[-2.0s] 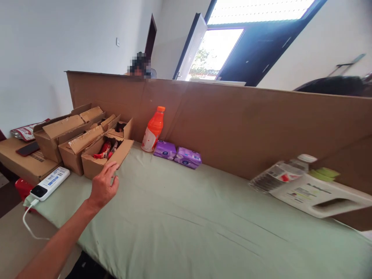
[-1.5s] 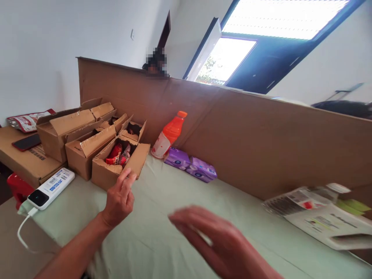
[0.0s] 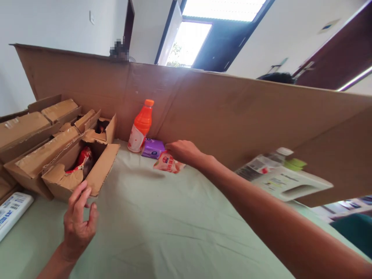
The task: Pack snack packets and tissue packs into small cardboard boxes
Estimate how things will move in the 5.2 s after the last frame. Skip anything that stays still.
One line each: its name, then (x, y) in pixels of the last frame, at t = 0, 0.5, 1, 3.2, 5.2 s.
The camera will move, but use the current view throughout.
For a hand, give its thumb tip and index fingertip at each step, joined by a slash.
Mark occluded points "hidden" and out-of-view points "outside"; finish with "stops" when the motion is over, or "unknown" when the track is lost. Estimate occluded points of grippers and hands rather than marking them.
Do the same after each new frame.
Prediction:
small cardboard box with torn flaps: (78, 170) (74, 178) (76, 177) (66, 173) (66, 173)
small pink snack packet: (169, 164) (141, 162) stops
red-edged snack packet: (83, 159) (83, 159) (85, 131) (171, 177) (171, 177)
left hand: (92, 203)/(90, 188) (91, 209)/(91, 192) (91, 208)/(91, 191) (122, 172)/(117, 157) unknown
right hand: (168, 150)/(167, 154) (96, 160)/(88, 161) (93, 133)/(91, 139) unknown

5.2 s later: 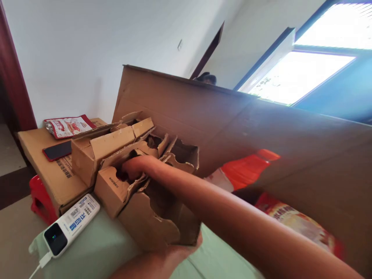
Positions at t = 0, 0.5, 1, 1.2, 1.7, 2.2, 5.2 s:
small cardboard box with printed end: (118, 184) (120, 160) (116, 169) (120, 166) (115, 174) (118, 174) (260, 209)
red-edged snack packet: hidden (137, 140) (137, 151) (138, 148) (133, 155) (132, 152) (302, 267)
right hand: (133, 180)/(126, 180) (150, 145)/(140, 148) (144, 152)/(135, 153) (144, 147)/(138, 149) (144, 150)/(135, 151) (144, 153)/(134, 154) (193, 236)/(182, 232)

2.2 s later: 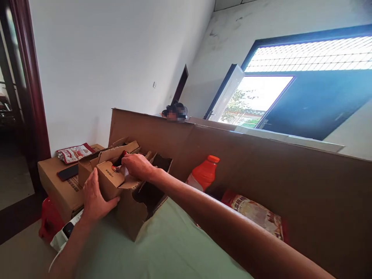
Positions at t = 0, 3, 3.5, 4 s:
small cardboard box with printed end: (112, 178) (120, 182) stops
red-edged snack packet: (121, 167) (233, 240) stops
right hand: (128, 166)/(123, 168) (176, 229)/(169, 228) (175, 228)/(168, 226) (223, 220)/(198, 203)

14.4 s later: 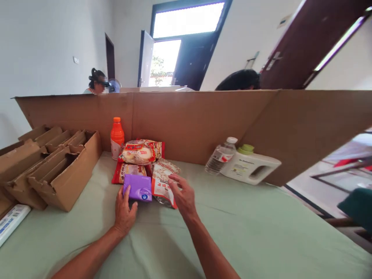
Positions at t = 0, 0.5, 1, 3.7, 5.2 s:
small cardboard box with torn flaps: (61, 178) (61, 178) (61, 178) (159, 236) (154, 243)
purple tissue pack: (138, 188) (139, 190) (139, 191) (139, 188) (140, 240)
left hand: (133, 203)/(129, 185) (133, 211)/(132, 189) (132, 210)/(130, 188) (119, 267)/(110, 207) (115, 263)/(114, 207)

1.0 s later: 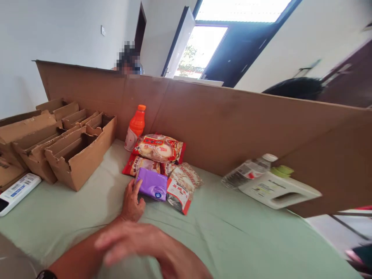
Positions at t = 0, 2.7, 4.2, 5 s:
small cardboard box with torn flaps: (76, 157) (167, 232) (164, 238) (163, 239)
purple tissue pack: (152, 184) (152, 181) (152, 233) (168, 239)
left hand: (141, 200)/(142, 179) (126, 252)/(121, 194) (126, 249)/(128, 195) (133, 239)/(134, 211)
right hand: outside/(102, 248) (156, 185)/(156, 170) (162, 253)/(147, 219) outside/(218, 261)

